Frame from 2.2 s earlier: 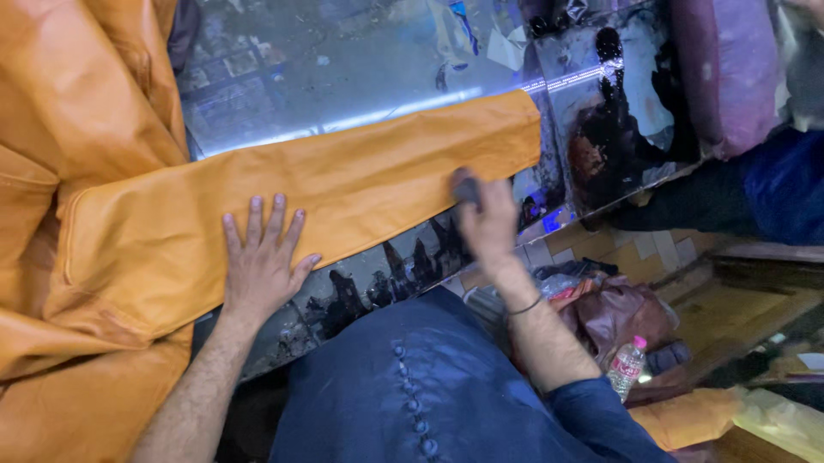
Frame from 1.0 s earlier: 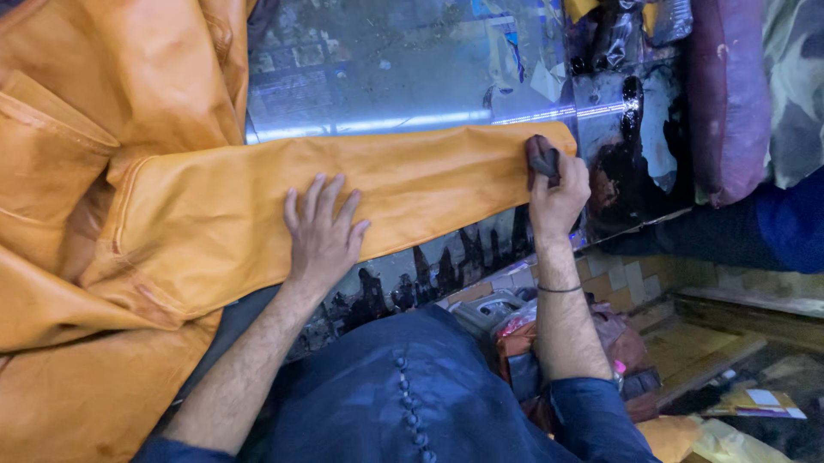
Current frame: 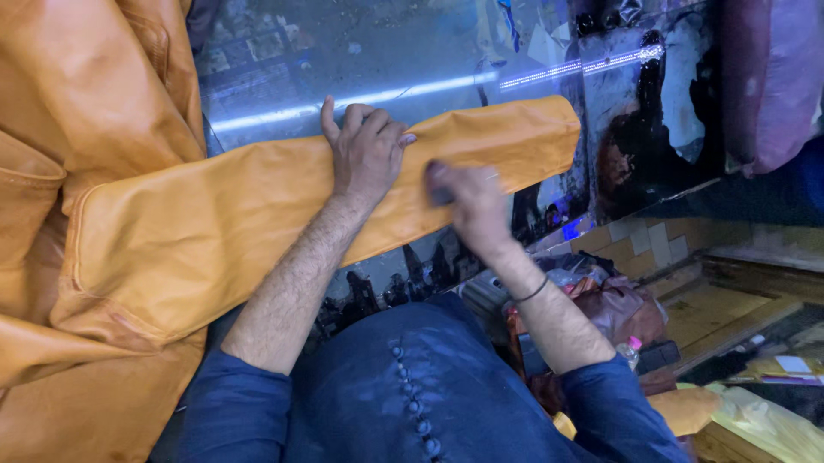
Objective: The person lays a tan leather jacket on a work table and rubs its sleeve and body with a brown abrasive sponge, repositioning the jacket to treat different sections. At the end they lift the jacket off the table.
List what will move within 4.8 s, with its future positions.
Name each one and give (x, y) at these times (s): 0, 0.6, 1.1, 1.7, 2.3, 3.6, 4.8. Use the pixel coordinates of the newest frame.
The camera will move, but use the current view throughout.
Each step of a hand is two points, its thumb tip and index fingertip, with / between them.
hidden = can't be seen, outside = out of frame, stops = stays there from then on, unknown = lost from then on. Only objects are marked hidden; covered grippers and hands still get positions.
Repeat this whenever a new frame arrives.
tan leather jacket: (116, 225) (117, 226) (102, 226) (109, 222) (115, 218) (95, 193) (265, 209)
brown abrasive sponge: (439, 183) (512, 170) (371, 229) (355, 247) (297, 264) (362, 237) (643, 98)
left hand: (412, 141)/(404, 133) (401, 145)/(395, 126) (365, 147)/(353, 142) (355, 147)/(346, 136) (313, 149)/(303, 145) (282, 147)/(273, 145) (289, 251)/(259, 222)
right hand: (466, 198)/(449, 181) (512, 191)/(495, 174) (404, 219)/(383, 208) (395, 216)/(372, 204) (342, 231)/(320, 220) (385, 245)/(374, 228) (657, 103)/(664, 93)

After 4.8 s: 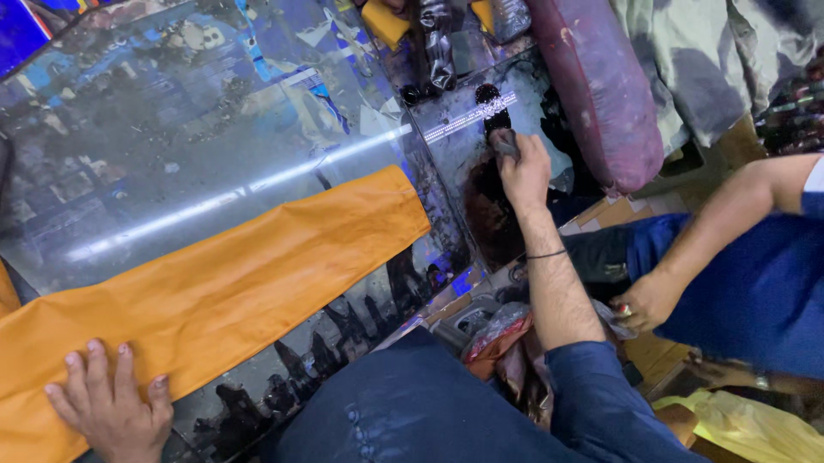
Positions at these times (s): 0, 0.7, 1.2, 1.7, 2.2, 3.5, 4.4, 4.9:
tan leather jacket: (129, 334) (126, 329) outside outside outside outside outside outside
brown abrasive sponge: (503, 143) (517, 197) (493, 205) (489, 210) (347, 226) (131, 361) (211, 382) (205, 363)
left hand: (158, 374)/(127, 348) (152, 370)/(118, 345) (168, 358)/(132, 336) (213, 275)/(199, 253) (204, 247)/(200, 245) (107, 278)/(96, 275) (104, 286)/(90, 282) outside
right hand: (516, 145)/(520, 135) (527, 201)/(508, 183) (508, 201)/(506, 186) (488, 204)/(494, 199) (320, 248)/(318, 226) (191, 324)/(146, 307) (245, 362)/(219, 353) (237, 361)/(209, 352)

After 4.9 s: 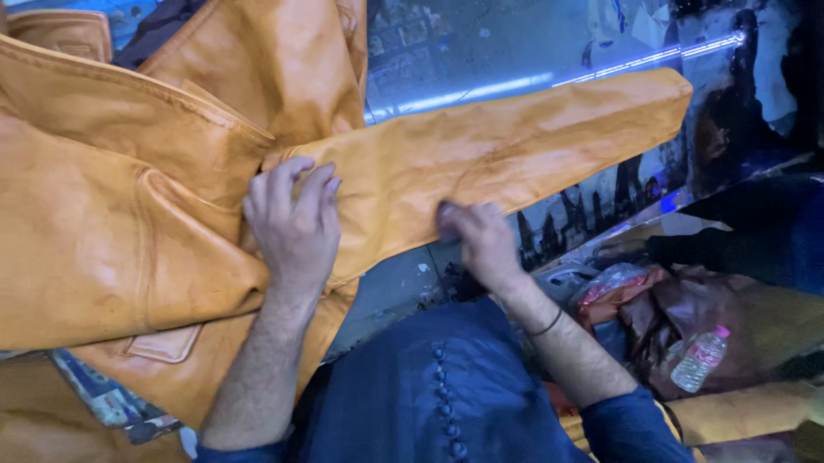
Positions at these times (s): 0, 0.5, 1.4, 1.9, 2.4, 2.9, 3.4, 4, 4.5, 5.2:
tan leather jacket: (270, 154) (290, 170) (272, 173) (251, 176) (250, 173) (262, 161) (270, 164) stops
brown abrasive sponge: (448, 221) (460, 189) (456, 178) (447, 180) (454, 179) (396, 210) (391, 167) (367, 188) (327, 193) (350, 223)
left hand: (335, 188)/(327, 171) (295, 210)/(252, 191) (293, 207)/(262, 223) (255, 211)/(247, 214) (257, 210)/(234, 200) (265, 194)/(237, 171) (267, 210)/(238, 192) (269, 201)/(234, 174) (262, 211)/(228, 182) (264, 218)/(235, 194)
right hand: (474, 225)/(457, 211) (458, 188)/(464, 172) (462, 172)/(460, 157) (450, 171)/(449, 160) (457, 173)/(454, 159) (409, 209)/(406, 188) (376, 199)/(363, 177) (362, 220)/(353, 196) (334, 222)/(313, 200) (373, 232)/(349, 211)

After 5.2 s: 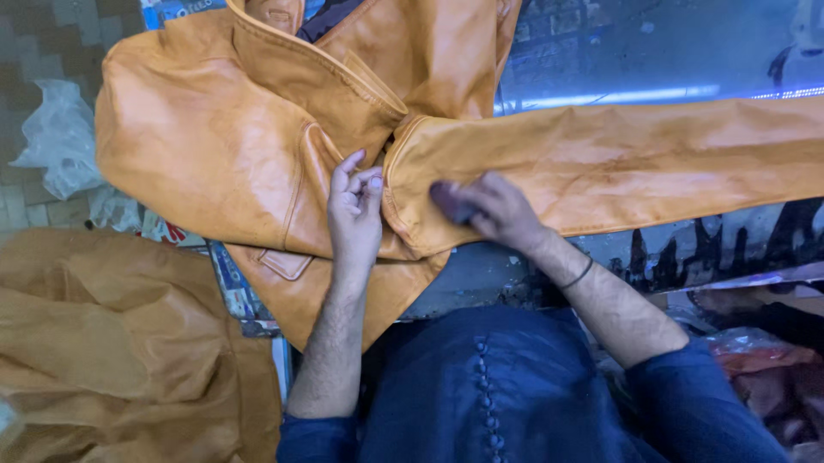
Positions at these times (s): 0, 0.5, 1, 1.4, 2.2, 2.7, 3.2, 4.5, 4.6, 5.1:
tan leather jacket: (399, 135) (395, 144) (387, 149) (387, 153) (397, 151) (396, 147) (399, 148) (398, 146) (396, 142) (396, 131)
brown abrasive sponge: (453, 202) (434, 232) (407, 198) (432, 232) (460, 229) (487, 228) (530, 227) (453, 236) (524, 186) (411, 204)
left hand: (382, 179)/(364, 154) (394, 218)/(384, 211) (389, 229)/(382, 206) (387, 218)/(375, 202) (413, 238)/(408, 240) (411, 239)/(407, 240) (423, 237)/(426, 229) (426, 258)/(427, 257) (423, 264)/(414, 266) (390, 191)/(356, 147)
right hand: (473, 216)/(456, 190) (459, 217)/(438, 204) (436, 208)/(409, 196) (455, 220)/(427, 212) (482, 224)/(454, 216) (511, 230)/(479, 224) (549, 230)/(522, 215) (493, 230)/(480, 208) (515, 200)/(513, 182) (440, 205)/(433, 183)

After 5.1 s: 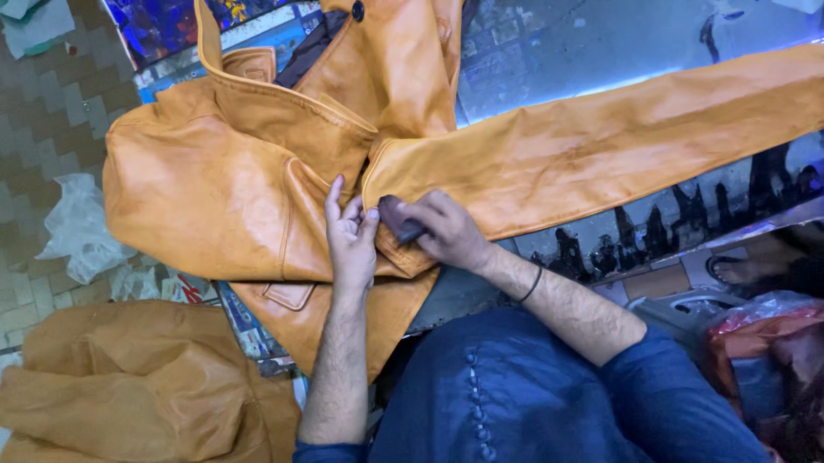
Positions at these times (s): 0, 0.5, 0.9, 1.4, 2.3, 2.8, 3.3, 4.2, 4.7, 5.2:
tan leather jacket: (373, 154) (373, 158) (373, 158) (372, 162) (375, 129) (429, 45) (413, 192) (408, 182) (415, 195) (412, 167)
brown abrasive sponge: (399, 219) (384, 211) (502, 187) (659, 146) outside outside outside (758, 32) outside outside
left hand: (378, 210)/(339, 175) (375, 220)/(330, 177) (381, 211)/(373, 183) (375, 207)/(363, 182) outside (100, 93)/(111, 19) (377, 269)/(362, 271) (516, 190)/(495, 141) (415, 280)/(389, 283) (400, 212)/(375, 200)
right hand: (427, 215)/(415, 194) (416, 219)/(397, 196) (492, 194)/(498, 185) (661, 145)/(674, 129) outside outside outside (771, 13)/outside outside outside

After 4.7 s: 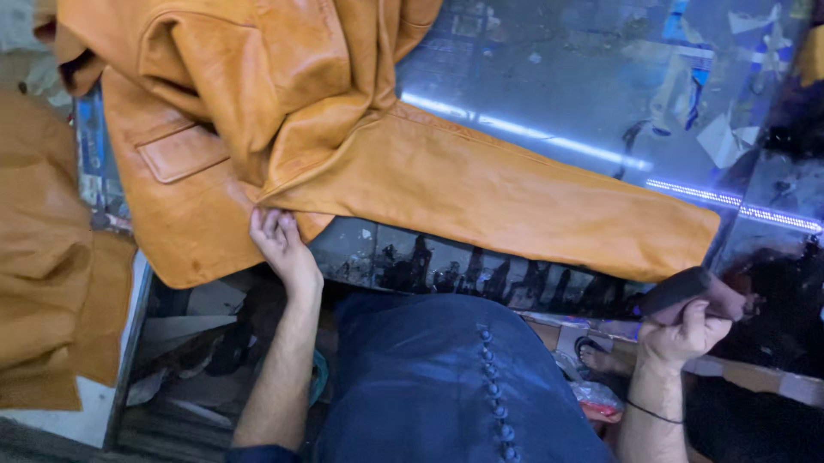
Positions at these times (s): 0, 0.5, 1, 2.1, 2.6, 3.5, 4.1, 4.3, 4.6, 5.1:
tan leather jacket: (315, 135) (326, 107) (310, 86) (281, 109) (257, 83) (284, 117) (316, 125) (318, 133) (320, 140) (322, 142)
brown abrasive sponge: (691, 296) (741, 246) (719, 244) (651, 265) (647, 269) (639, 273) (678, 287) (665, 263) (655, 218) (657, 234)
left hand: (288, 216)/(264, 206) (289, 143)/(279, 119) (313, 142)/(281, 129) (308, 180)/(293, 145) (270, 120)/(253, 114) (506, 242)/(525, 195) (601, 273)/(622, 224) (605, 277)/(628, 222) (603, 278)/(630, 202) (603, 279)/(635, 206)
right hand: (706, 296)/(712, 284) (748, 241)/(759, 231) (743, 195)/(756, 184) (663, 259)/(675, 249) (657, 260)/(670, 249) (656, 263)/(669, 250) (684, 279)/(696, 269) (662, 265)/(671, 252) (652, 230)/(665, 216) (653, 248)/(667, 232)

